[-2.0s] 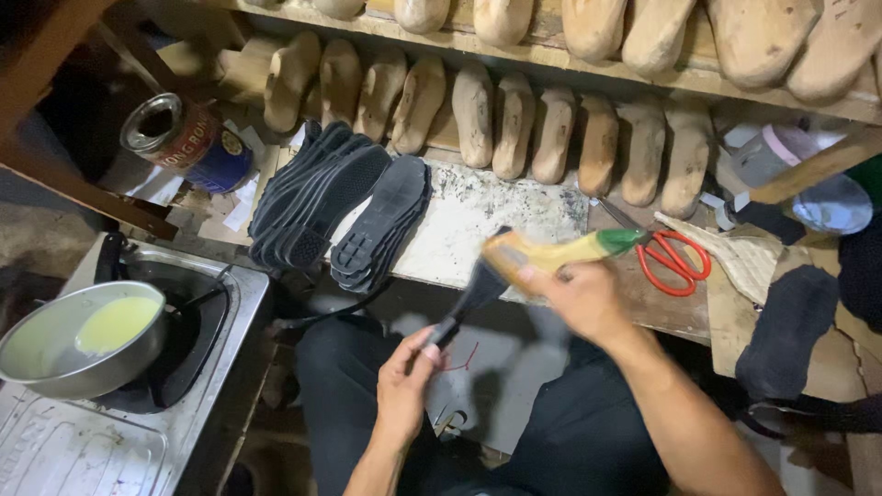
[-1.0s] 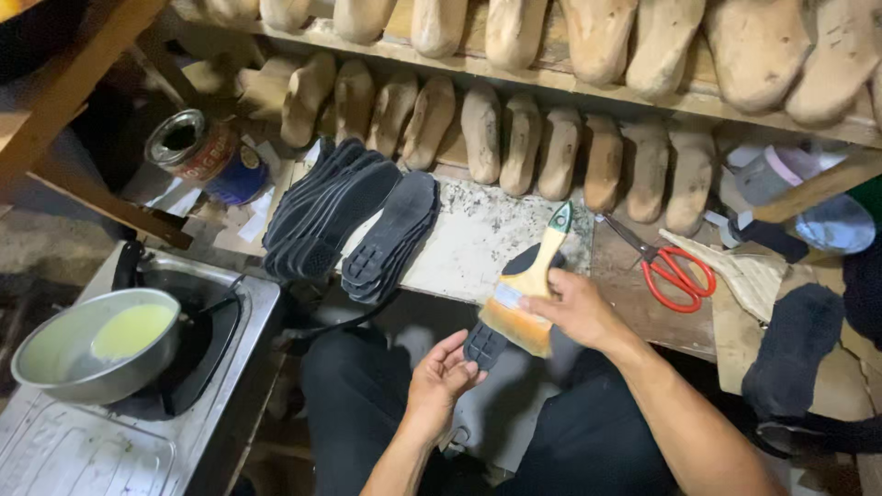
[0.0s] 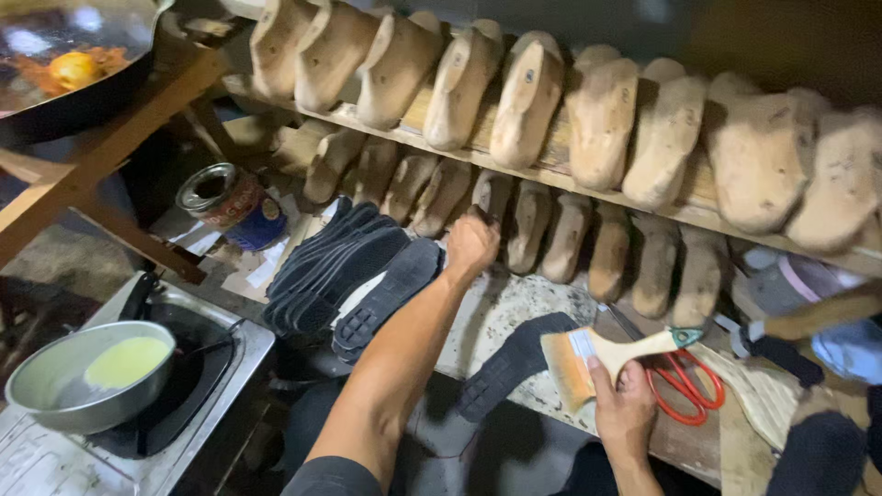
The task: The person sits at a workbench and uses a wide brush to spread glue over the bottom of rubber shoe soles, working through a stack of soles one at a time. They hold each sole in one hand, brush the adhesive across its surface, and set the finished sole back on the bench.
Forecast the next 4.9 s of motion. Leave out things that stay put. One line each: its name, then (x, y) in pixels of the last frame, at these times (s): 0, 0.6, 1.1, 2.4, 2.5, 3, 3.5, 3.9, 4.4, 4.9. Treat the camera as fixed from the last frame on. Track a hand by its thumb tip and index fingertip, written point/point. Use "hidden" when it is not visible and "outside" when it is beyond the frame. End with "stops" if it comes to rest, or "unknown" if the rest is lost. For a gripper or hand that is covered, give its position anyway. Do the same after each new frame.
pale wooden shoe last: (488, 203) (302, 153) hidden hidden hidden hidden hidden hidden hidden hidden
pale wooden shoe last: (566, 237) (566, 237) (566, 237) (566, 237) (566, 237) (517, 207) (408, 172) (425, 186) stops
brown wooden shoe last: (609, 251) (609, 251) (609, 251) (609, 251) (609, 251) (609, 251) (609, 251) (609, 251) (606, 247) (324, 157)
left hand: (491, 220)/(478, 215) (329, 147)/(315, 148) (469, 213)/(456, 212) (487, 217)/(473, 222) (554, 258)/(523, 263) (501, 190)/(499, 194) (418, 175)/(418, 149) (471, 223)/(453, 189) (605, 252)/(588, 256) (312, 140)/(298, 122)

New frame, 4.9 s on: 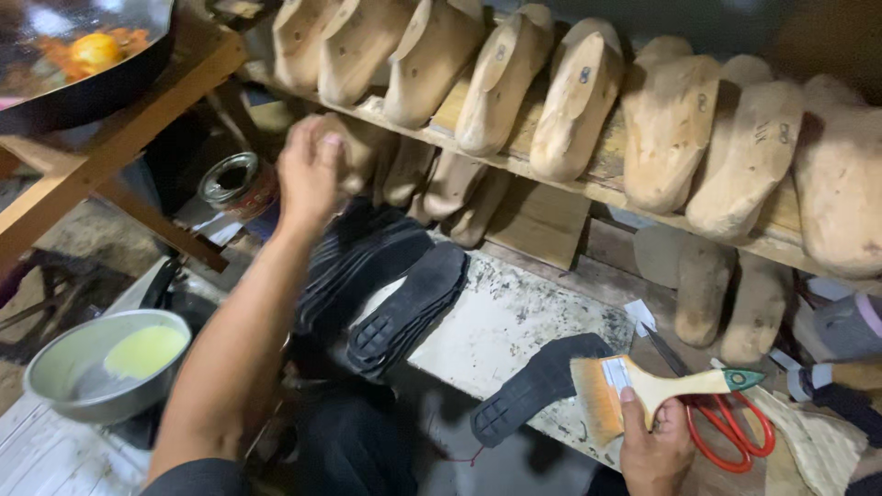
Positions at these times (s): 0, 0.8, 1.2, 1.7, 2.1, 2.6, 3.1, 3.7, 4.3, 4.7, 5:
wide brush with green-tipped handle: (648, 390) (638, 400) (640, 389) (643, 383) (645, 386) (634, 390) (683, 386) (639, 385) (641, 386) (603, 381) (637, 313)
black rubber shoe sole: (537, 384) (537, 384) (537, 384) (537, 384) (537, 384) (537, 384) (537, 384) (537, 384) (537, 384) (525, 386) (515, 393)
brown wooden shoe last: (349, 152) (307, 139) (307, 139) (307, 139) hidden hidden hidden hidden hidden hidden hidden
pale wooden shoe last: (701, 292) (701, 292) (701, 292) (616, 256) (310, 144) hidden hidden (310, 133) stops
pale wooden shoe last: (757, 310) (757, 310) (757, 310) (757, 310) (757, 310) (757, 310) (745, 308) (462, 187) (365, 155) stops
left hand: (338, 131)/(324, 112) (399, 160)/(384, 165) (740, 323)/(676, 317) (599, 241)/(577, 246) (321, 127)/(300, 135) (421, 165)/(402, 159) (782, 346)/(737, 321) (486, 204)/(468, 187) (415, 251)/(418, 228) (472, 420)/(468, 384) (457, 434)/(454, 406)
right hand: (628, 395)/(638, 390) (619, 405)/(628, 399) (612, 398)/(619, 393) (622, 390)/(633, 385) (626, 391)/(635, 390) (615, 398)/(624, 392) (607, 405)/(632, 390) (619, 388)/(627, 384) (619, 388)/(632, 385) (576, 392)/(594, 377) (615, 325)/(630, 318)

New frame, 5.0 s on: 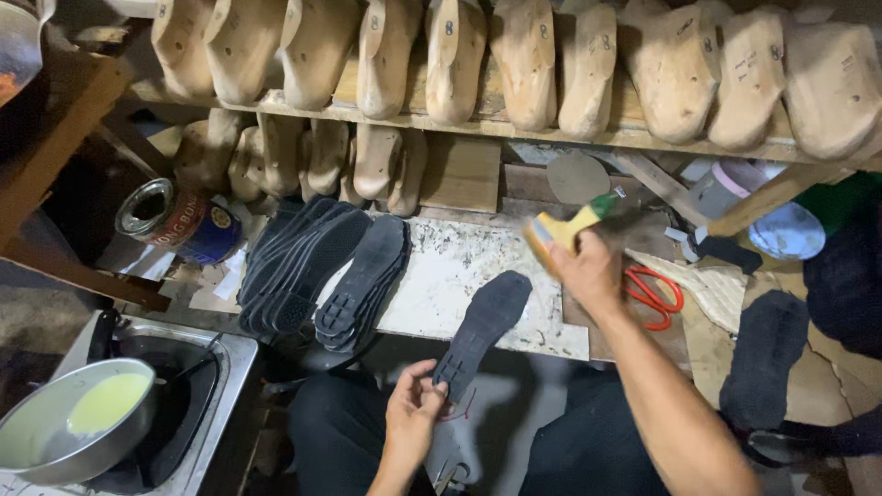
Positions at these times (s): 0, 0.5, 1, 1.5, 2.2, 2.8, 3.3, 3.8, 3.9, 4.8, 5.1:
wide brush with green-tipped handle: (562, 233) (580, 244) (466, 276) (501, 279) (492, 307) (531, 334) (533, 287) (533, 287) (533, 287) (533, 286) (526, 280)
black rubber shoe sole: (481, 332) (456, 319) (451, 335) (453, 332) (448, 315) (447, 316) (454, 350) (791, 339) (782, 345) (764, 358) (764, 358)
left hand: (442, 389)/(434, 366) (419, 378)/(428, 374) (420, 391)/(431, 386) (424, 379)/(441, 364) (452, 389)/(433, 343) (434, 388)/(429, 350) (437, 419)/(423, 376) (493, 468)/(494, 420) (486, 463)/(489, 420) (351, 313)/(327, 290) (368, 312)/(344, 284)
right hand: (548, 250)/(559, 240) (560, 258)/(568, 251) (470, 284)/(478, 272) (497, 297)/(504, 280) (480, 330)/(491, 317) (526, 356)/(524, 337) (480, 360)/(499, 328) (738, 373)/(772, 352) (747, 354)/(785, 339) (537, 307)/(558, 276) (519, 309)/(552, 266)

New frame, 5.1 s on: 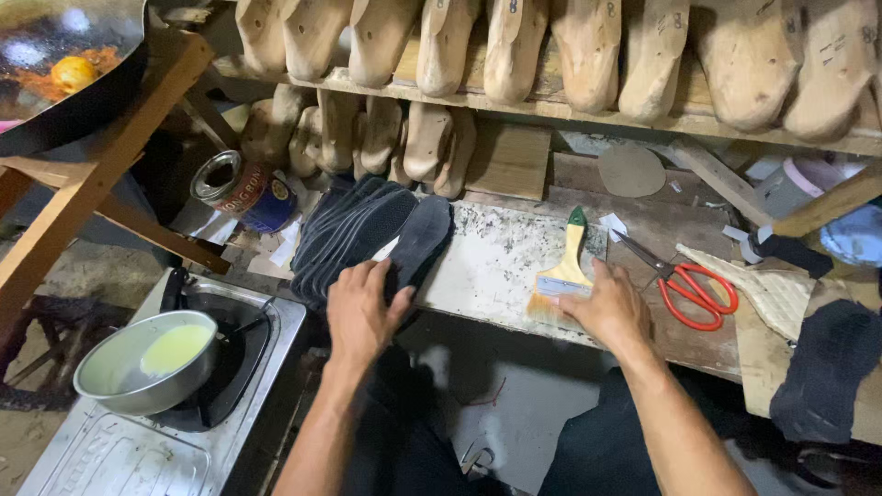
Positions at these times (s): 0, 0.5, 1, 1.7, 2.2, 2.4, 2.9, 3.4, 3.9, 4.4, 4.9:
wide brush with green-tipped handle: (568, 271) (627, 271) (570, 211) (521, 383) (550, 361) (561, 362) (531, 389) (555, 266) (553, 287) (541, 402) (604, 349)
black rubber shoe sole: (415, 251) (503, 306) (508, 313) (527, 306) (536, 306) (537, 303) (539, 310) (533, 320) (529, 317) (545, 321) (542, 315)
left hand: (408, 290)/(387, 261) (472, 363)/(456, 331) (468, 370)/(469, 345) (487, 368)/(487, 341) (489, 369)/(489, 342) (490, 370)/(490, 343) (488, 370)/(492, 345) (493, 370)/(492, 348) (488, 370)/(488, 349) (493, 371)/(493, 350) (494, 385)/(493, 346)
right hand: (557, 301)/(595, 261) (602, 286)/(609, 275) (559, 223)/(573, 214) (518, 385)/(531, 378) (537, 381)/(550, 381) (542, 388)/(560, 390) (523, 409)/(527, 389) (563, 281)/(567, 266) (554, 301)/(562, 288) (530, 406)/(532, 384) (587, 365)/(585, 356)

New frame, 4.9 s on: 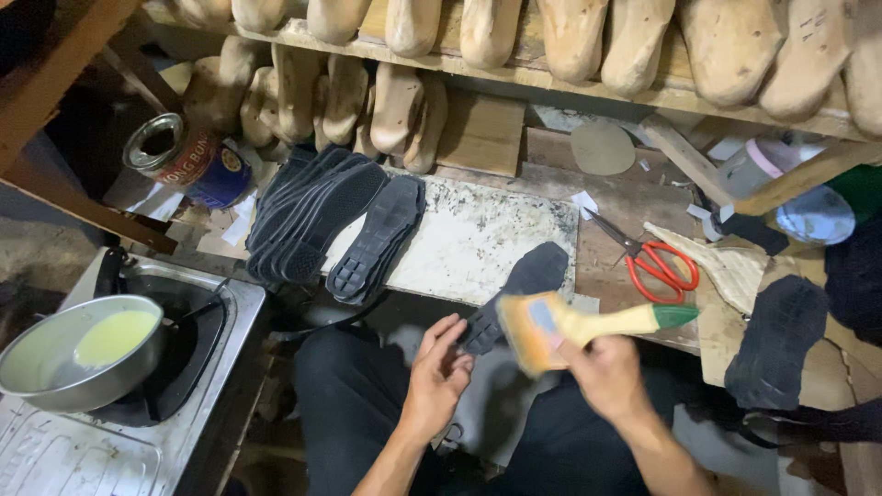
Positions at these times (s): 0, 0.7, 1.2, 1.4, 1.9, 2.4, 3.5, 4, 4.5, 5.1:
wide brush with green-tipped handle: (576, 327) (518, 242) (480, 354) (491, 330) (591, 191) (575, 216) (600, 236) (537, 362) (528, 318) (508, 275)
black rubber shoe sole: (514, 293) (477, 288) (492, 276) (492, 276) (492, 291) (499, 311) (457, 324) (425, 323) (458, 310) (477, 277)
left hand: (466, 363)/(464, 325) (441, 337)/(446, 323) (437, 337)/(457, 324) (445, 340)/(460, 323) (450, 346)/(448, 324) (458, 365)/(452, 338) (408, 381)/(406, 355) (375, 383)/(374, 354) (428, 374)/(425, 348) (448, 341)/(447, 318)
right hand: (557, 342)/(555, 332) (510, 260)/(525, 256) (479, 368)/(476, 339) (473, 355)/(481, 335) (565, 198)/(576, 201) (557, 222)/(572, 230) (588, 256)/(591, 245) (539, 360)/(541, 343) (511, 333)/(515, 314) (491, 294)/(506, 289)

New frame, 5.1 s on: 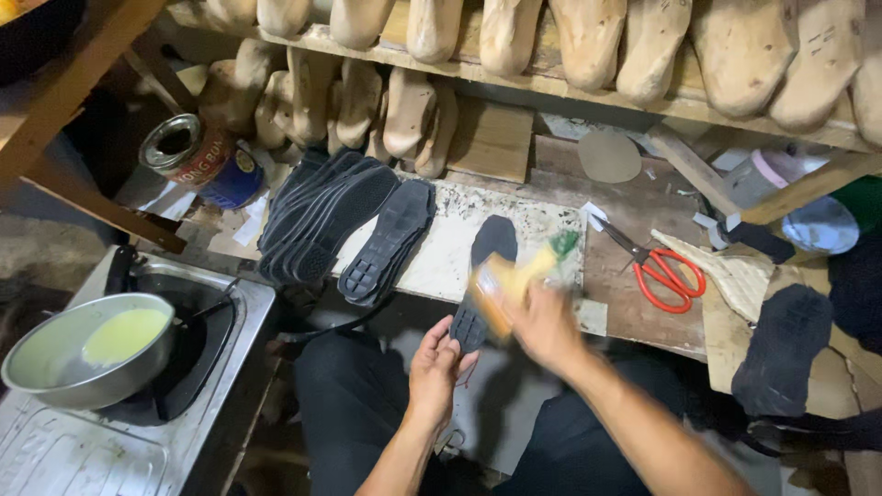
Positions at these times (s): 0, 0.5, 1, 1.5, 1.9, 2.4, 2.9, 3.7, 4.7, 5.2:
wide brush with green-tipped handle: (515, 280) (543, 352) (601, 344) (527, 303) (504, 272) (573, 220) (552, 295) (525, 358) (586, 279) (572, 279)
black rubber shoe sole: (482, 282) (501, 283) (504, 287) (483, 297) (475, 305) (473, 308) (438, 295) (471, 290) (472, 335) (689, 349)
left hand: (453, 346)/(452, 323) (461, 348)/(465, 325) (475, 363)/(475, 326) (445, 351)/(461, 339) (437, 352)/(456, 343) (441, 364)/(451, 345) (453, 346)/(447, 340) (472, 336)/(480, 329) (463, 363)/(467, 327) (515, 399)/(524, 365)
right hand: (498, 298)/(513, 294) (515, 376)/(518, 360) (576, 355)/(579, 354) (503, 322)/(504, 311) (496, 285)/(517, 286) (553, 228)/(563, 221) (535, 310)/(537, 302) (518, 374)/(524, 368) (590, 289)/(610, 285) (720, 369)/(744, 342)

